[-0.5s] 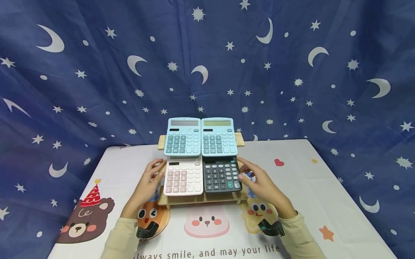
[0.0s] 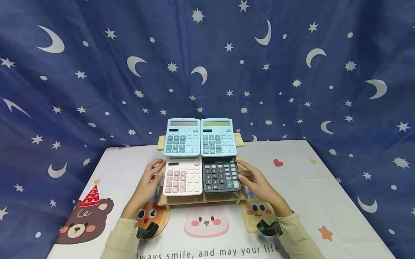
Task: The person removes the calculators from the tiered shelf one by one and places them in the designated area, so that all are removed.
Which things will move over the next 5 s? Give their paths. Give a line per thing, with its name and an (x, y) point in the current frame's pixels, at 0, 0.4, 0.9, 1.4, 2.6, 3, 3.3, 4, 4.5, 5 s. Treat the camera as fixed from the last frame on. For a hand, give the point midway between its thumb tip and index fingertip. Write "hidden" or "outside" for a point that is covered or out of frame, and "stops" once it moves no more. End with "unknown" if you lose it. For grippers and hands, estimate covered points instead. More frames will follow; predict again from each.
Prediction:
black calculator: (221, 174) (221, 174) (221, 174) (223, 174) (241, 171) (250, 172) (257, 172) (270, 167) (270, 161) (268, 163)
right hand: (236, 168) (235, 167) (236, 166) (237, 166) (255, 165) (263, 165) (270, 164) (284, 160) (285, 159) (282, 161)

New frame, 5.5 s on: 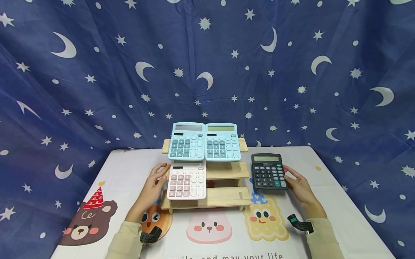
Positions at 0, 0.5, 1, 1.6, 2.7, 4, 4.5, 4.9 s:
right hand: (283, 170) (278, 171) (276, 172) (276, 172) (278, 173) (281, 164) (270, 162) (250, 167)

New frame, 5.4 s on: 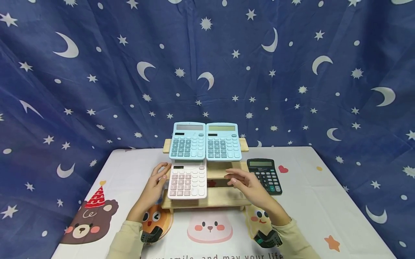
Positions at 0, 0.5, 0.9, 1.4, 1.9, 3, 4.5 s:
pink and white calculator: (187, 179) (187, 179) (187, 179) (187, 179) (188, 179) (194, 181) (222, 193)
right hand: (228, 176) (211, 179) (205, 176) (204, 175) (204, 174) (210, 177) (238, 188)

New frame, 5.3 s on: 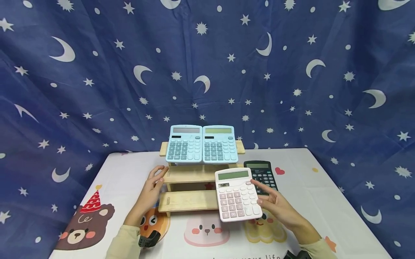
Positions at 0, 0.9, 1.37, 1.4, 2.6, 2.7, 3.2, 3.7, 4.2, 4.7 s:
pink and white calculator: (237, 194) (262, 191) (272, 183) (273, 183) (288, 174) (289, 174) (292, 173) (292, 175) stops
right hand: (253, 190) (276, 189) (287, 182) (288, 182) (302, 174) (303, 173) (306, 172) (305, 175) stops

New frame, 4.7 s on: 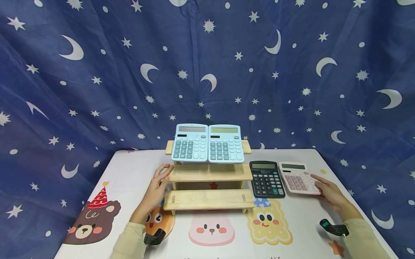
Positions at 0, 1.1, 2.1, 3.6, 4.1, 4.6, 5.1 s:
right hand: (313, 178) (312, 175) (308, 169) (275, 162) (265, 161) (256, 160) (250, 158)

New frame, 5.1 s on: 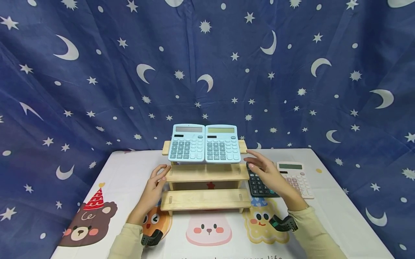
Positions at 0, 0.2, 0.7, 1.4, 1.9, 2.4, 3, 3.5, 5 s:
light blue calculator: (222, 144) (222, 144) (222, 144) (222, 144) (223, 144) (223, 144) (225, 144) (227, 144) (238, 153)
right hand: (247, 157) (245, 156) (241, 154) (236, 152) (236, 150) (237, 150) (240, 152) (242, 152) (256, 162)

